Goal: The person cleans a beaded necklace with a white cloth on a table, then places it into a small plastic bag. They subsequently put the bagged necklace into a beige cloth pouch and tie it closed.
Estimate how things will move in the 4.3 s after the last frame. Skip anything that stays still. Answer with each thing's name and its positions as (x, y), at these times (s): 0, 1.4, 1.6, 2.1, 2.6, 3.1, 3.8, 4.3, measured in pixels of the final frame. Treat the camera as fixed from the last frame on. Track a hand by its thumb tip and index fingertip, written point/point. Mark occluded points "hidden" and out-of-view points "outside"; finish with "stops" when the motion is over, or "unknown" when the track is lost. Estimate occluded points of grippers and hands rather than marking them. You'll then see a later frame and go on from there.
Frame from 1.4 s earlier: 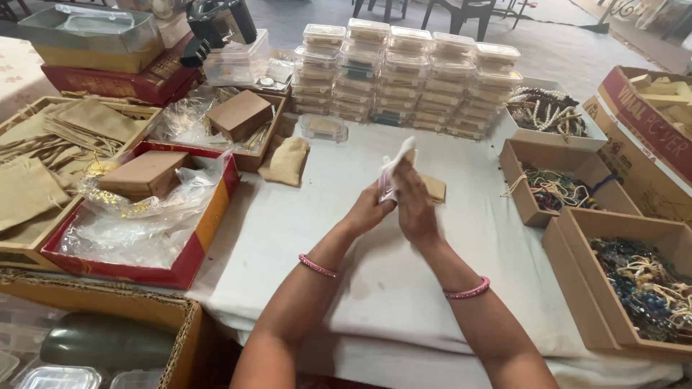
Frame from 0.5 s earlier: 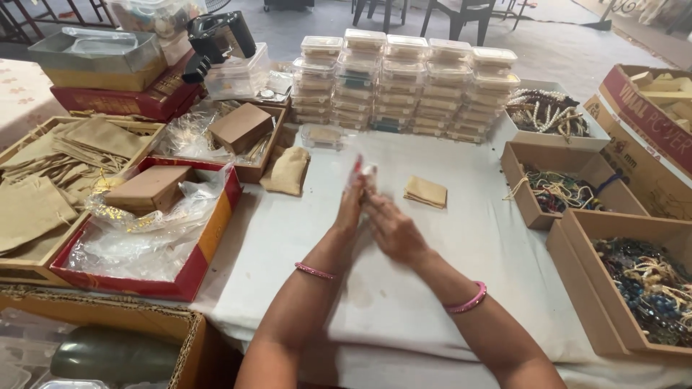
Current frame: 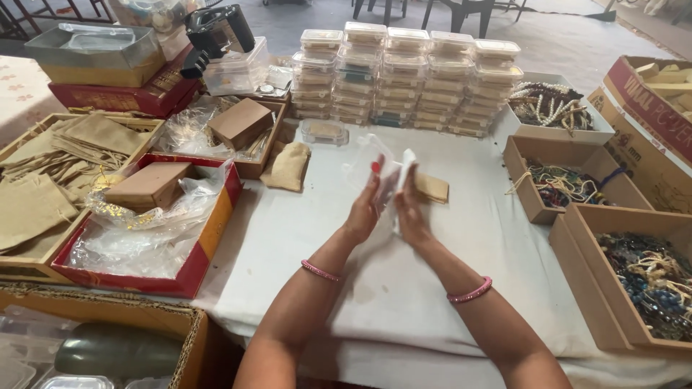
clear plastic box with red sticker: (375, 173) (393, 188) (397, 187) (399, 186) (393, 175) (389, 165) (393, 170) (387, 163)
white cleaning cloth: (405, 169) (383, 213) (385, 219) (386, 202) (379, 224) (386, 176) (393, 185) (389, 173)
left hand: (375, 175)/(381, 155) (370, 169)/(367, 170) (358, 165)/(385, 167) (389, 185)/(384, 172) (378, 179)/(386, 178) (368, 172)/(380, 169) (379, 181)/(391, 181) (372, 173)/(385, 170)
right hand: (401, 191)/(416, 162) (375, 211)/(376, 194) (386, 204)/(380, 186) (388, 205)/(382, 191) (378, 197)/(387, 179) (374, 203)/(374, 188) (381, 212)/(377, 203) (383, 196)/(385, 178)

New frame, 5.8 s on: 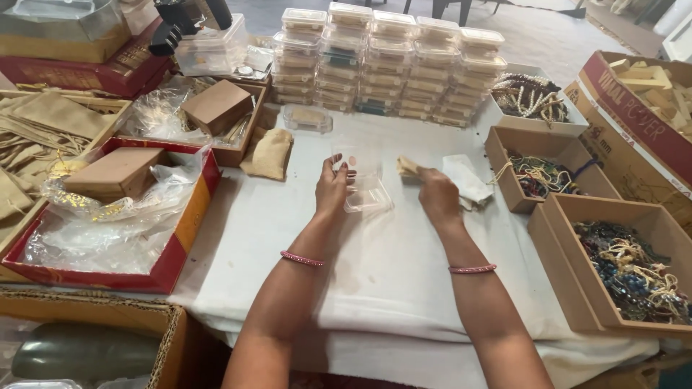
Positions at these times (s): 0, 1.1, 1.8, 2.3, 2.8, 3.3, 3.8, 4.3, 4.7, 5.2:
clear plastic box with red sticker: (363, 188) (367, 180) (373, 196) (366, 198) (360, 194) (373, 180) (324, 115) (305, 114) (298, 108) (290, 111)
folded beige cloth pouch: (410, 169) (369, 190) (372, 200) (366, 200) (359, 196) (371, 183) (323, 117) (304, 116) (297, 111) (290, 113)
left hand: (344, 163)/(342, 157) (364, 201)/(356, 201) (367, 179)/(350, 147) (353, 212)/(355, 188) (355, 207)/(353, 184) (334, 170)/(329, 173) (356, 188)/(354, 186) (352, 184)/(353, 181) (358, 189)/(360, 185) (343, 192)/(348, 188)
right hand: (429, 179)/(418, 168) (376, 212)/(373, 204) (430, 163)/(401, 162) (383, 189)/(385, 189) (368, 208)/(369, 186) (385, 187)/(386, 180) (334, 116)/(336, 114) (320, 137)/(310, 111) (319, 137)/(305, 110) (473, 134)/(470, 127)

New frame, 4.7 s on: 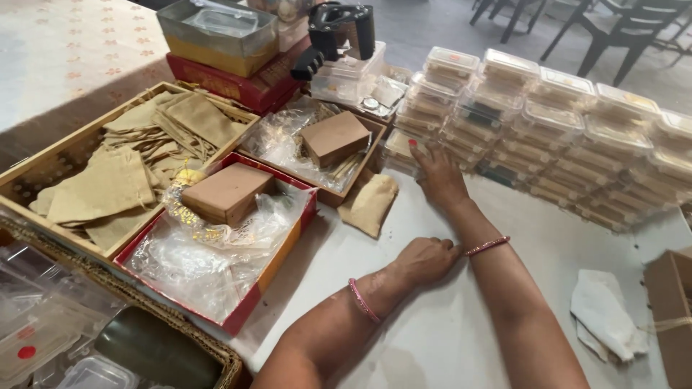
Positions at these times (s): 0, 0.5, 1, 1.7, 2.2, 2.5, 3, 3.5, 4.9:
white cleaning cloth: (605, 314) (605, 314) (605, 314) (605, 314) (605, 314) (605, 314) (605, 314) (605, 314) (443, 262)
dark beaded necklace: hidden hidden hidden hidden hidden outside outside outside (483, 260)
necklace with cream cord: (670, 324) outside outside outside outside outside outside outside hidden
left hand: (449, 255)/(453, 250) (431, 253)/(437, 249) (437, 246)/(438, 240) (432, 250)/(434, 243) (429, 251)/(431, 245) (431, 251)/(433, 245) (433, 252)/(432, 245) (432, 252)/(433, 245) (424, 249)/(425, 242)
right hand: (418, 181)/(411, 148) (631, 235)/(627, 223) (653, 293)/(658, 259) outside (668, 309)/(647, 298) outside outside outside (463, 280)/(438, 267)

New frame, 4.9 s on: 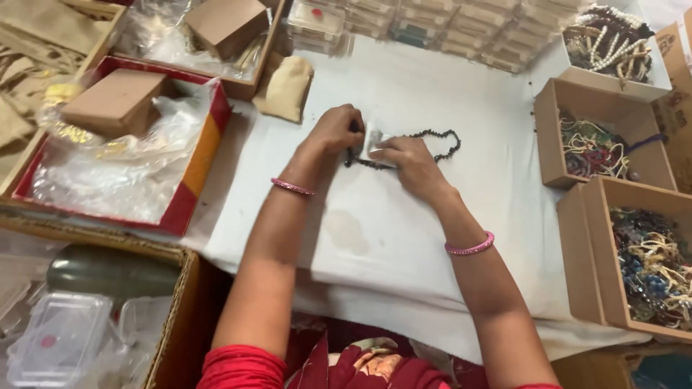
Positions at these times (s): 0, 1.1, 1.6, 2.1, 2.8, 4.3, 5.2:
white cleaning cloth: (376, 145) (478, 116) (427, 151) (424, 128) (403, 127) (387, 102) (460, 99)
dark beaded necklace: (416, 138) (409, 131) (390, 142) (406, 121) (383, 118) (373, 121) (399, 123)
left hand: (360, 138)/(360, 131) (336, 117)/(338, 117) (357, 125)/(361, 120) (399, 112)/(401, 114) (347, 111)/(345, 107) (349, 114)/(343, 111) (353, 112)/(345, 110)
right hand: (397, 159)/(372, 151) (482, 125)/(477, 116) (446, 150)/(429, 152) (438, 128)/(427, 129) (417, 126)/(407, 130) (395, 129)/(375, 116) (458, 124)/(446, 112)

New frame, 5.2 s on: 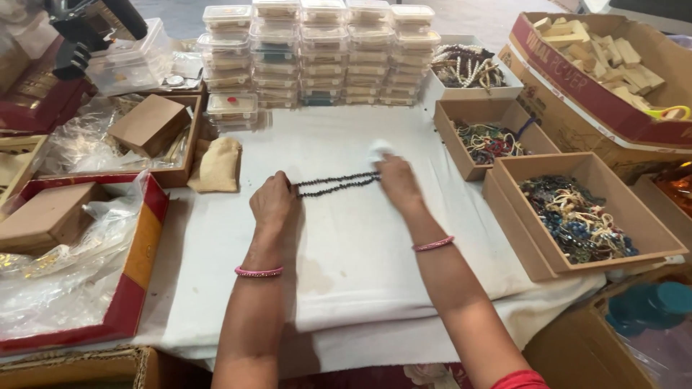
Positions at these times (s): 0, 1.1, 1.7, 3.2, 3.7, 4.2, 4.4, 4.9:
white cleaning cloth: (381, 151) (445, 162) (445, 162) (339, 147) (396, 149) (379, 163) (399, 149) (390, 157)
right hand: (387, 171)/(375, 164) (410, 160)/(400, 154) (402, 195)/(398, 191) (358, 168)/(342, 162) (406, 167)/(397, 156) (400, 171)/(387, 166) (407, 166)/(398, 158) (410, 172)/(390, 162)

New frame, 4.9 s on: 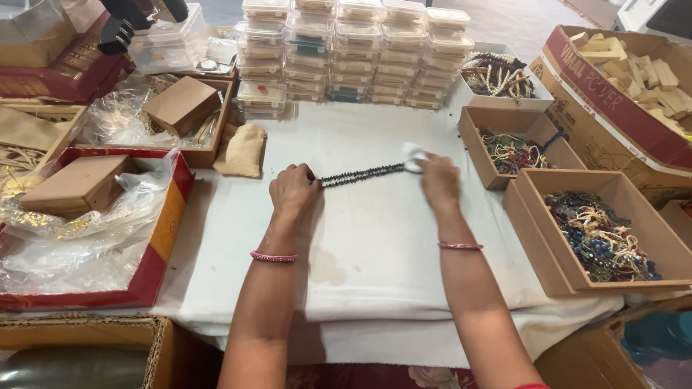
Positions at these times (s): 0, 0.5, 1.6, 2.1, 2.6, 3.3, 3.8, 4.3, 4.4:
white cleaning cloth: (414, 157) (355, 170) (389, 142) (424, 157) (396, 154) (419, 153) (366, 162) (355, 162) (348, 172)
dark beaded necklace: (365, 173) (341, 178) (363, 176) (368, 173) (367, 173) (373, 175) (360, 180) (356, 184) (340, 187)
left hand: (317, 181)/(310, 179) (316, 180)/(307, 178) (325, 183)/(319, 178) (314, 182)/(307, 175) (321, 184)/(324, 179) (324, 187)/(327, 183) (327, 185)/(327, 182) (323, 182)/(323, 178) (321, 183)/(319, 178)
right hand: (432, 174)/(412, 162) (374, 177)/(356, 173) (408, 161)/(389, 153) (433, 173)/(420, 164) (416, 169)/(399, 160) (423, 168)/(416, 162) (390, 170)/(372, 168) (383, 164)/(363, 160) (371, 178)/(353, 176)

